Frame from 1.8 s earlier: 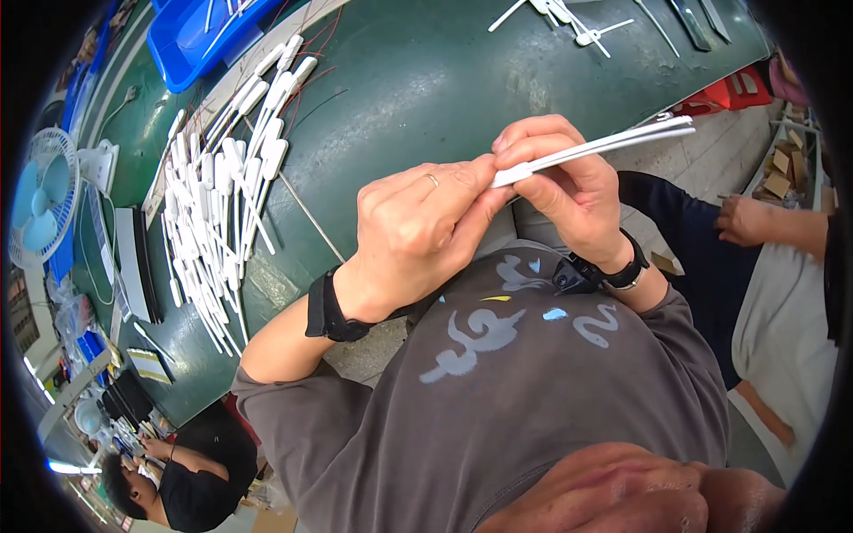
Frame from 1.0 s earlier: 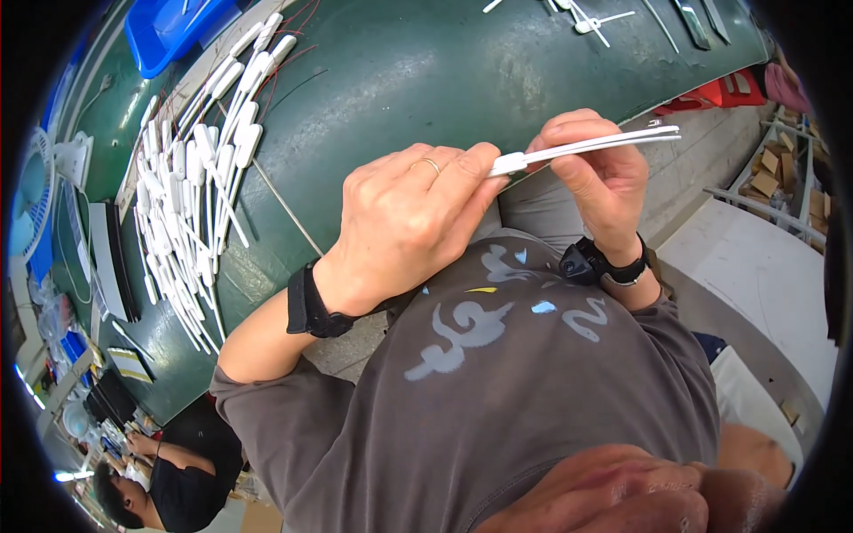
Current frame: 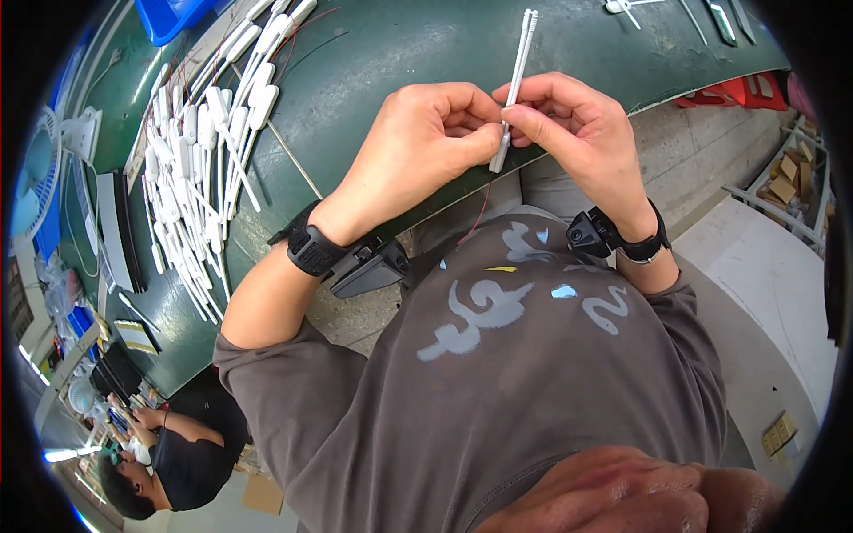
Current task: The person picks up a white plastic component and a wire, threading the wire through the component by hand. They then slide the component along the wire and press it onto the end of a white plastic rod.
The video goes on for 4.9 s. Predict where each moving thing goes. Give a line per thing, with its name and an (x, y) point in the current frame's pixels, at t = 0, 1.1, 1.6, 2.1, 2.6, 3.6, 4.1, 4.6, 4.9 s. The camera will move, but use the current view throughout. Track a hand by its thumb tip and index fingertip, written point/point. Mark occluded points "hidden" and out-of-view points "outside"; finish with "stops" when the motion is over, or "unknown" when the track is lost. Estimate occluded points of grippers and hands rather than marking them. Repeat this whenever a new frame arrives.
white plastic rod with red wire: (513, 96) (472, 64) (521, 56) (561, 100) (573, 116) (578, 113) (597, 117) (611, 154) (607, 143)
left hand: (497, 129)/(496, 127) (486, 97)/(490, 93) (498, 109)/(506, 89) (506, 122)/(510, 94) (515, 131)/(517, 109) (510, 130)/(510, 109) (518, 143)/(511, 122) (536, 166)/(526, 144) (533, 160)/(525, 138)
right hand: (515, 114)/(502, 95) (500, 128)/(499, 103) (507, 121)/(512, 95) (530, 121)/(528, 91) (544, 129)/(541, 104) (545, 130)/(537, 109) (547, 138)/(539, 112) (551, 172)/(546, 139) (552, 157)/(546, 133)

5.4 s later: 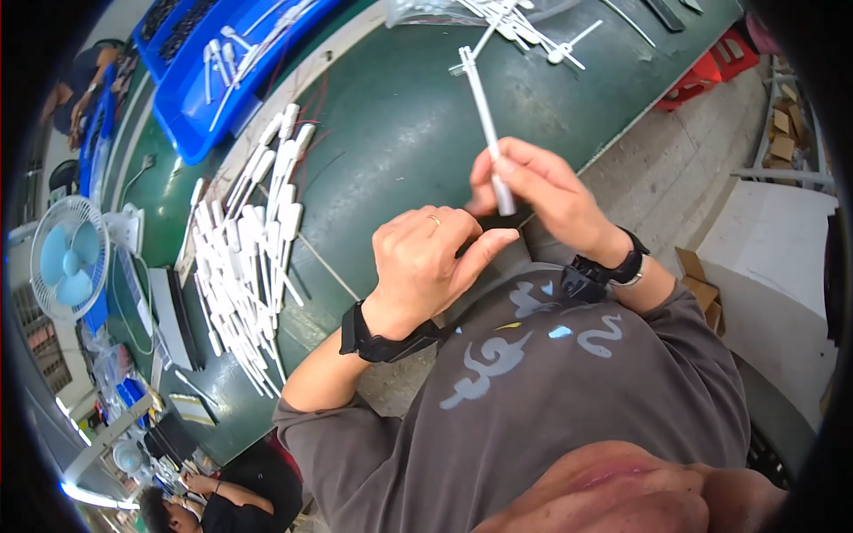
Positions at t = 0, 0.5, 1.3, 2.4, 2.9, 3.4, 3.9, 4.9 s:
white plastic rod with red wire: (488, 131) (478, 176) (485, 175) (477, 179) (475, 184) (481, 186) (477, 182) (482, 180)
left hand: (489, 222)/(473, 214) (388, 139)/(414, 135) (399, 153)/(384, 123) (393, 146)/(416, 139) (394, 151)/(404, 123) (409, 154)/(413, 119) (425, 166)/(416, 129) (428, 173)/(412, 122)
right hand: (501, 166)/(480, 178) (494, 185)/(485, 205) (492, 183)/(477, 188) (486, 184)/(465, 170) (485, 187)/(461, 179) (490, 185)/(466, 194) stops

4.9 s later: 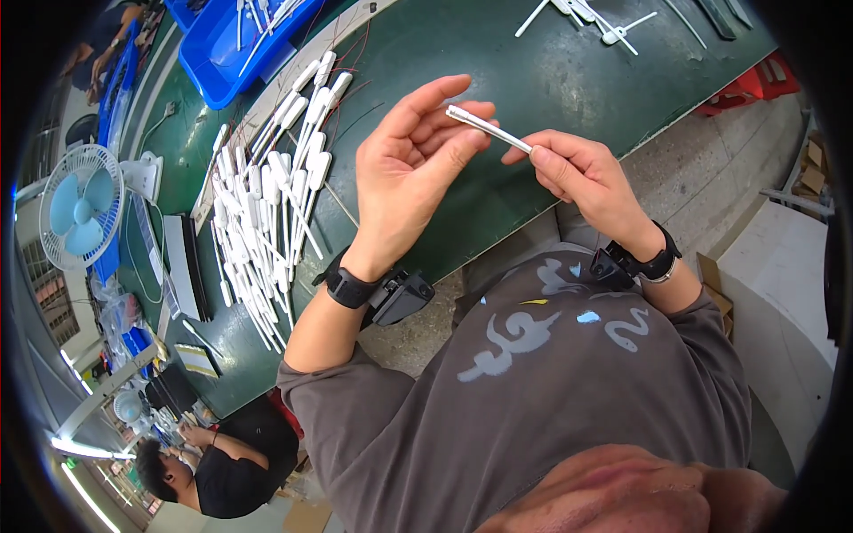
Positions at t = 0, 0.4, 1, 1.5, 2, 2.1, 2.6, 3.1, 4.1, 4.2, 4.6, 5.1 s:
white plastic rod with red wire: (528, 149) (516, 155) (518, 158) (525, 159) (518, 158) (516, 153) (511, 152) (514, 155) (515, 164) (519, 161) (530, 160) (536, 145)
left hand: (474, 134)/(461, 81) (477, 139)/(465, 90) (473, 138)/(468, 95) (478, 137)/(480, 91) (482, 137)/(486, 104) (482, 135)/(482, 102) (479, 143)/(478, 113) (479, 149)/(476, 118) (476, 149)/(479, 114) (481, 150)/(482, 109) (487, 157)/(492, 111) (477, 155)/(476, 134)
right hand: (534, 154)/(507, 159) (525, 160)/(502, 161) (524, 162)/(504, 158) (529, 161)/(505, 165) (517, 160)/(506, 158) (513, 157)/(502, 155) (507, 155)/(497, 146) (510, 158)/(498, 155) (510, 163)/(501, 163) (512, 165)/(504, 162) (518, 162)/(506, 155) (518, 149)/(518, 132)

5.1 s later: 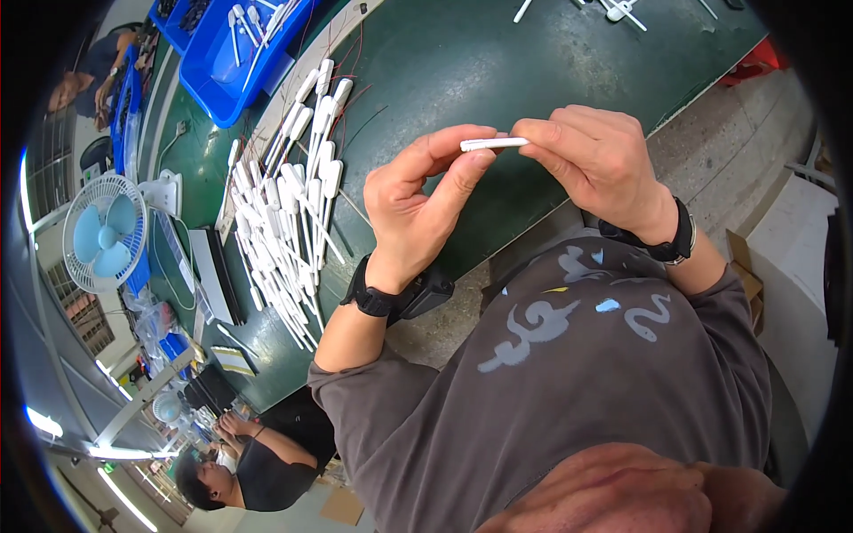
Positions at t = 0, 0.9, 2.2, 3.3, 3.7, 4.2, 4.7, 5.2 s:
white plastic rod with red wire: (544, 141) (533, 181) (508, 135) (513, 136) (517, 136) (512, 142) stops
left hand: (483, 157)/(480, 134) (478, 135)/(483, 149) (474, 126)/(475, 107) (449, 121)/(463, 111) (464, 126)/(467, 119) (477, 135)/(470, 128) (487, 138)/(474, 125) (491, 143)/(474, 125)
right hand: (525, 146)/(524, 128) (505, 150)/(491, 183) (509, 135)/(502, 142) (510, 138)/(504, 139) (513, 136)/(509, 134) (507, 146)/(507, 146) (509, 147)/(506, 146) (509, 150)/(499, 147)

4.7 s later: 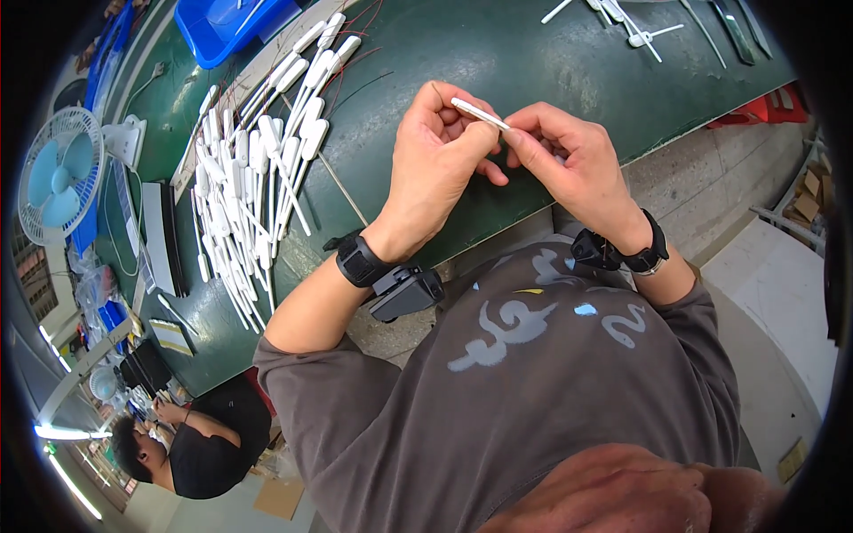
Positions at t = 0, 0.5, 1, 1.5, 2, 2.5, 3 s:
white plastic rod with red wire: (517, 133) (513, 135) (517, 145) (527, 141) (521, 136) (528, 145) (496, 124)
left hand: (496, 123)/(483, 108) (500, 128)/(483, 108) (502, 136)/(497, 84) (505, 124)/(502, 76) (498, 121)/(491, 133) (472, 84)/(485, 103) (440, 72)/(457, 77)
right hand: (514, 137)/(509, 136) (514, 140)/(502, 135) (518, 134)/(513, 152) (527, 128)/(519, 146) (522, 134)/(516, 140) (528, 125)/(510, 147) (510, 121)/(482, 137)

